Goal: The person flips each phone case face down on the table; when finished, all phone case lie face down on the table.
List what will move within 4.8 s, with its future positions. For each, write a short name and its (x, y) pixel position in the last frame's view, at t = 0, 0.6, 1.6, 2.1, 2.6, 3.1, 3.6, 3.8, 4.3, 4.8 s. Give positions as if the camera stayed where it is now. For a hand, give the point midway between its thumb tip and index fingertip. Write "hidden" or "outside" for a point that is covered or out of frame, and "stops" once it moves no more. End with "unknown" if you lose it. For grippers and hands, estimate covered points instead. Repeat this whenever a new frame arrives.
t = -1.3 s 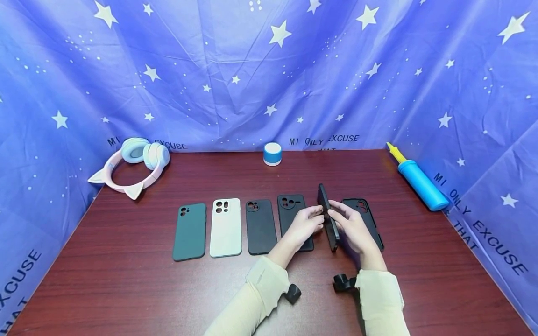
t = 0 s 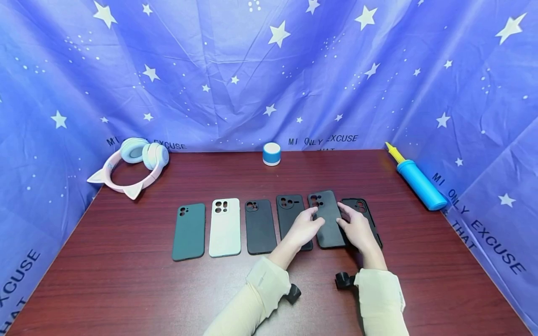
left hand: (325, 213) (326, 214) (346, 211) (360, 221) (365, 222) (362, 219) (358, 213) (358, 212) (358, 212) (361, 216)
right hand: (343, 211) (339, 214) (372, 206) (377, 211) (375, 212) (374, 210) (369, 209) (369, 208) (363, 205) (364, 204)

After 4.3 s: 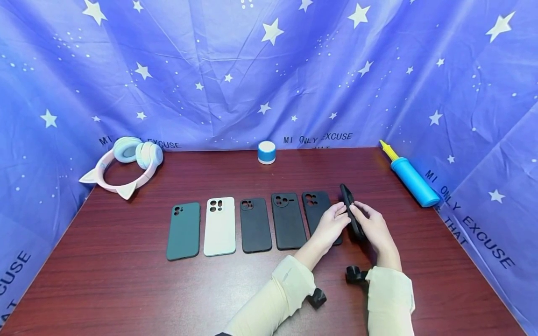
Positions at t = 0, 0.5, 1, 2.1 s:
left hand: (353, 210) (355, 214) (357, 219) (356, 220)
right hand: (357, 203) (358, 202) (366, 201) (375, 211)

